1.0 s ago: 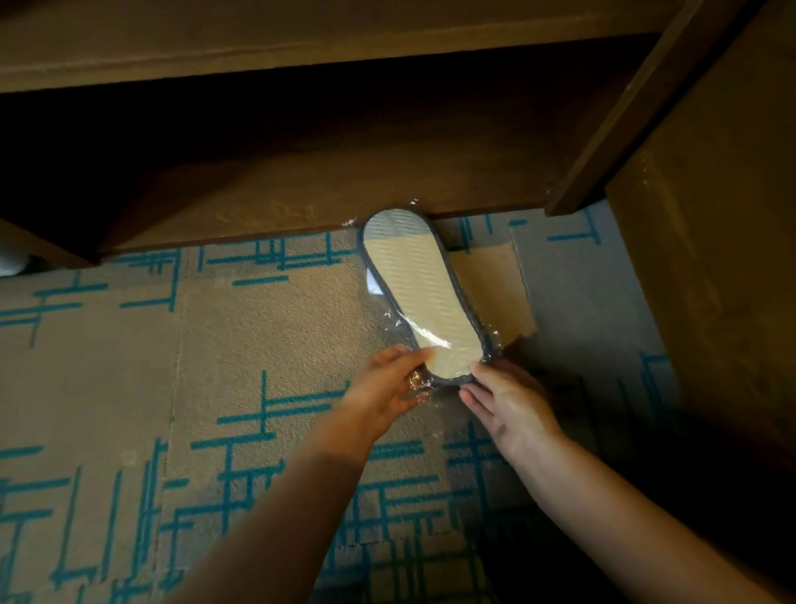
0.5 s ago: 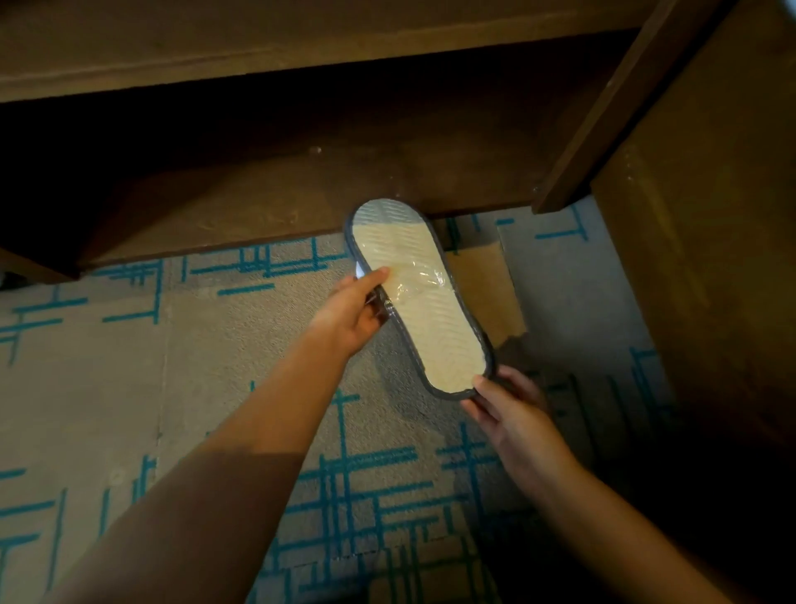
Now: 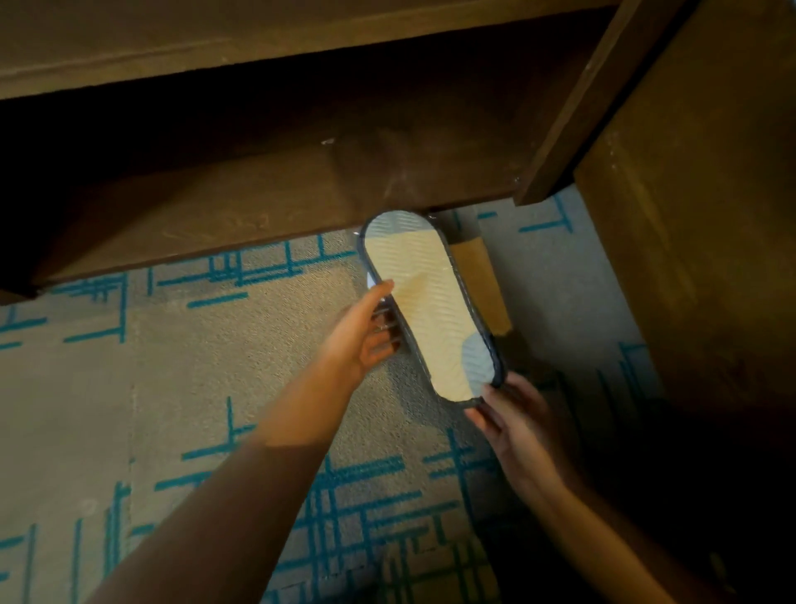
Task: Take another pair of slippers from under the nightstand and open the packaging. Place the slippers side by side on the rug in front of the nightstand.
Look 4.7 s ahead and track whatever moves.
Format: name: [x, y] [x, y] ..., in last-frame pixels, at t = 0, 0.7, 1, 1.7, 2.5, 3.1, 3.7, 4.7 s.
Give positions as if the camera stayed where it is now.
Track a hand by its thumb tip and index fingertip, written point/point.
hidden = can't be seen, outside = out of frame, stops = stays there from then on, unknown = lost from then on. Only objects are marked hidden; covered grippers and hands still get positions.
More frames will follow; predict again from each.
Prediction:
clear plastic bag: [383, 218] [450, 169] [412, 193] [361, 280] [315, 288] [268, 308] stops
white slipper with gray trim: [430, 306] [461, 286] [448, 313] [469, 315] [465, 302] [444, 279] [415, 273] [437, 370]
white slipper with gray trim: hidden hidden hidden hidden hidden hidden [449, 287] [479, 282]
left hand: [394, 286]/[393, 300] [425, 231]/[427, 238] [398, 247]/[396, 257] [319, 342]/[322, 338] [301, 396]/[299, 347] [487, 381]/[439, 321] [457, 392]/[417, 337] [419, 430]/[431, 439]
right hand: [476, 391]/[481, 371] [496, 377]/[502, 354] [500, 400]/[500, 376] [508, 399]/[509, 383] [491, 409]/[508, 387] [462, 403]/[478, 360] [455, 408]/[455, 390] [532, 385]/[538, 368]

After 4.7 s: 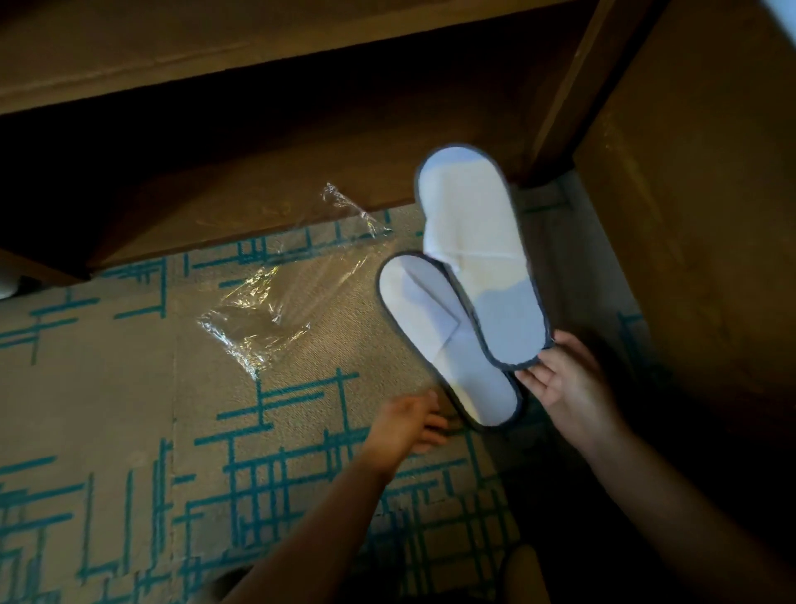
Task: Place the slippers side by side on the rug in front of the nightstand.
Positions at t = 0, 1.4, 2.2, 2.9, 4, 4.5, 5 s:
white slipper with gray trim: [445, 339] [417, 410] [434, 397] [459, 382] [491, 367] [484, 368] [503, 366]
white slipper with gray trim: [483, 255] [443, 330] [478, 323] [492, 306] [465, 292] [466, 291] [484, 291]
left hand: [429, 391]/[440, 402] [403, 460]/[410, 389] [433, 454]/[436, 397] [426, 386]/[447, 315] [433, 389]/[430, 314] [431, 394]/[418, 312] [452, 390]/[437, 311]
right hand: [532, 349]/[538, 332] [458, 397]/[455, 343] [510, 304]/[493, 278] [491, 422]/[480, 338] [493, 377]/[501, 312] [499, 367]/[490, 298] [521, 363]/[510, 298]

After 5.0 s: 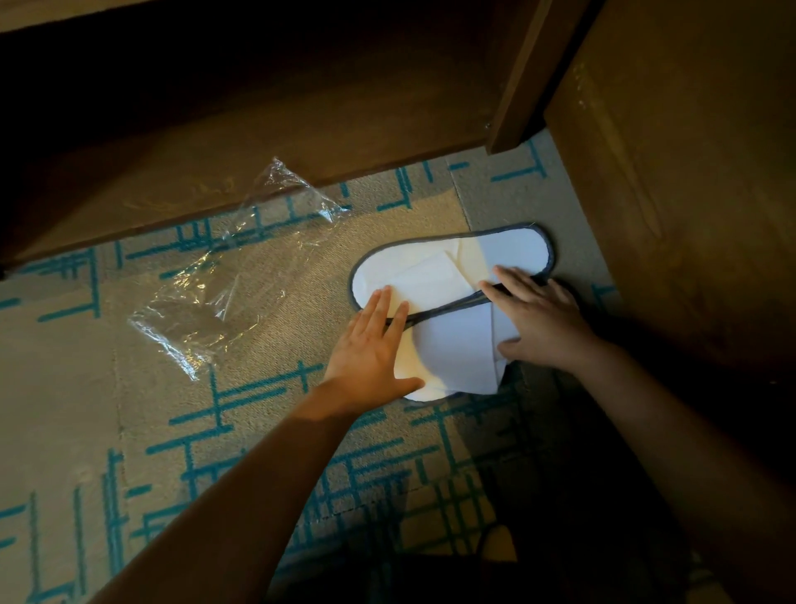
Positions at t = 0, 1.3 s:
white slipper with gray trim: [475, 347] [493, 342]
white slipper with gray trim: [453, 269] [469, 266]
left hand: [422, 376]/[402, 294] [439, 371]/[420, 292]

